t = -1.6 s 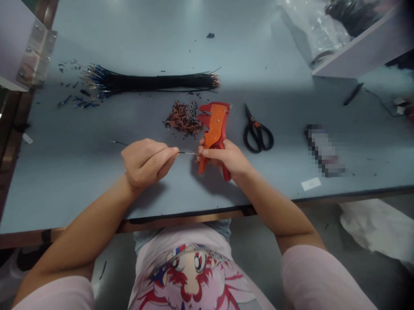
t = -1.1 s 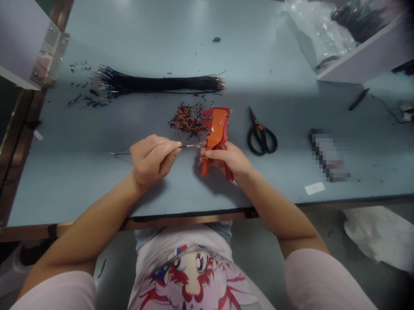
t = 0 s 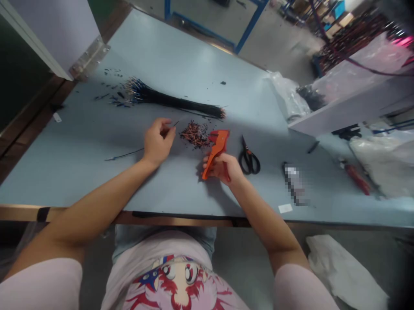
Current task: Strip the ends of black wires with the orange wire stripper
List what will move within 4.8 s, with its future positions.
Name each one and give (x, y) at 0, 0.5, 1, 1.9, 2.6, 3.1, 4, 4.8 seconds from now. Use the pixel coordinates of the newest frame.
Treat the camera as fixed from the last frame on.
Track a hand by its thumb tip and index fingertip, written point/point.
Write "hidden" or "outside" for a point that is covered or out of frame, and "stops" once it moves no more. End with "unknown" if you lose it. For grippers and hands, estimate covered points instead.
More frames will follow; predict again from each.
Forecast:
orange wire stripper: (217, 150) (212, 155) (212, 159) (215, 162) (215, 161) (213, 158) (214, 146) (216, 150)
single black wire with blue tip: (144, 148) (157, 146) (166, 148) (173, 164) (173, 165) (169, 166) (151, 142) (150, 141)
left hand: (175, 129)/(174, 125) (185, 138)/(186, 138) (190, 147)/(193, 146) (203, 161)/(207, 161) (202, 162)/(208, 163) (202, 161)/(204, 160) (181, 139)/(182, 137) (177, 135)/(180, 135)
right hand: (218, 158)/(210, 151) (213, 169)/(202, 162) (213, 173)/(202, 169) (219, 171)/(208, 175) (216, 168)/(210, 176) (212, 163)/(212, 174) (207, 153)/(204, 152) (212, 156)/(207, 155)

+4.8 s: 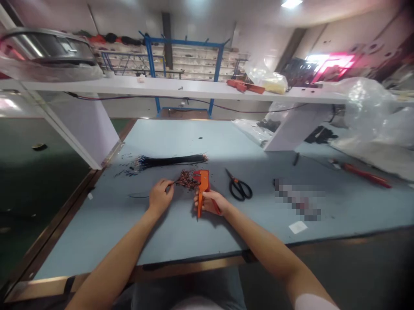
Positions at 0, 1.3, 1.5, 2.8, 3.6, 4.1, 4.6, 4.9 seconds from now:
orange wire stripper: (203, 187) (200, 196) (201, 196) (211, 183) (202, 194) stops
single black wire with blue tip: (153, 194) (165, 195) (165, 195) (160, 192) (167, 196) stops
left hand: (172, 184)/(174, 183) (181, 191)/(183, 190) (182, 192)/(183, 191) (177, 186)/(179, 187) (182, 192)/(183, 190) (183, 193)/(185, 191) (183, 192)/(184, 193) (183, 191)/(184, 194)
right hand: (201, 192)/(198, 193) (200, 205)/(196, 212) (200, 206)/(198, 213) (208, 188)/(210, 196) (201, 206)/(198, 211) (200, 208)/(199, 213) (198, 206)/(202, 214) (199, 202)/(206, 211)

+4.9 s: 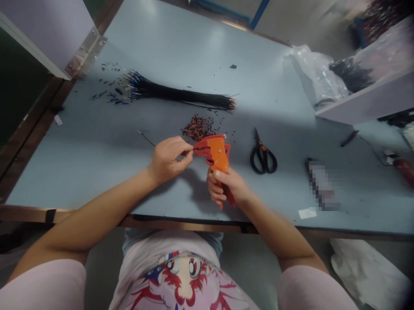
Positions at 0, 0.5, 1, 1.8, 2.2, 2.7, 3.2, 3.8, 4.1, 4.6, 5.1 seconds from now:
orange wire stripper: (219, 160) (244, 146) (221, 157) (224, 160) (222, 162) (220, 164) (218, 162) (218, 161) (226, 157) (219, 163) (219, 164)
single black wire with blue tip: (168, 152) (157, 141) (169, 143) (162, 146) (167, 150) (170, 154) (168, 152) (166, 152) (165, 149) (168, 153) (169, 154)
left hand: (192, 150)/(192, 154) (184, 140)/(185, 143) (189, 143)/(191, 144) (186, 151)/(192, 151) (187, 150)/(190, 149) (192, 152)/(193, 151) (191, 150)/(193, 151) (191, 152)/(193, 151) (189, 146)/(191, 147) (192, 151)/(194, 152) (192, 153)/(194, 152)
right hand: (214, 172)/(218, 183) (237, 148)/(233, 160) (220, 170)/(210, 171) (221, 182)/(210, 178) (221, 184)/(209, 181) (219, 183)/(207, 184) (217, 181)/(206, 178) (216, 184)/(205, 179) (221, 177)/(210, 173) (217, 184)/(207, 182) (215, 182)/(208, 184)

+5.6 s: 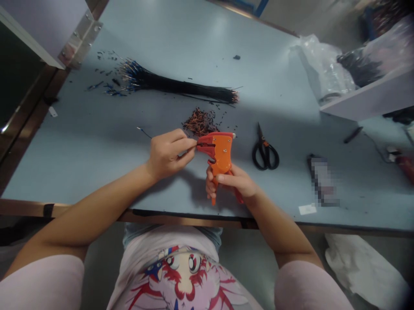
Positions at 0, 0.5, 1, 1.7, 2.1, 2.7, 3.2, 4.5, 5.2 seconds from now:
orange wire stripper: (222, 158) (222, 159) (223, 159) (235, 146) (230, 147) (228, 148) (222, 153) (219, 157) (213, 158)
single black wire with blue tip: (169, 147) (170, 148) (171, 149) (164, 137) (169, 137) (159, 135) (169, 137) (171, 142) (167, 139)
left hand: (194, 146)/(197, 147) (193, 146)/(195, 148) (194, 147)/(195, 149) (186, 134)/(186, 136) (186, 137)/(190, 138) (188, 144)/(192, 143) (189, 137)/(190, 138) (192, 140)/(192, 142) (188, 134)/(188, 136)
right hand: (216, 178)/(211, 179) (213, 177)/(215, 182) (217, 174)/(222, 182) (235, 154)/(227, 159) (227, 160)/(217, 161) (225, 163)/(215, 163) (221, 172)/(211, 170) (223, 175)/(209, 174) (214, 177)/(202, 172)

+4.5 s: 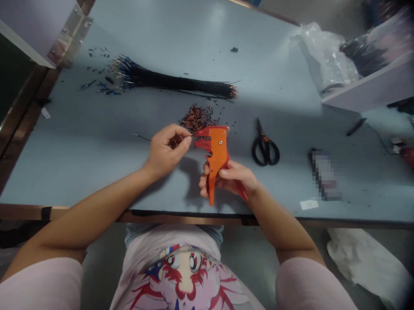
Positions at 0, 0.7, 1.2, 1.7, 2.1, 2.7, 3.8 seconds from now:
orange wire stripper: (217, 155) (211, 156) (222, 155) (222, 160) (222, 159) (222, 159) (201, 159)
single black wire with blue tip: (167, 140) (163, 137) (174, 149) (179, 157) (179, 158) (179, 159) (147, 135)
left hand: (189, 138)/(189, 140) (185, 132)/(184, 134) (198, 148)/(196, 151) (207, 162)/(209, 161) (207, 162)/(210, 162) (209, 161)/(210, 161) (179, 129)/(182, 127)
right hand: (221, 173)/(208, 173) (212, 175)/(201, 170) (224, 171)/(211, 169) (227, 175)/(211, 181) (224, 171)/(216, 182) (221, 169)/(216, 182) (199, 177)/(195, 169)

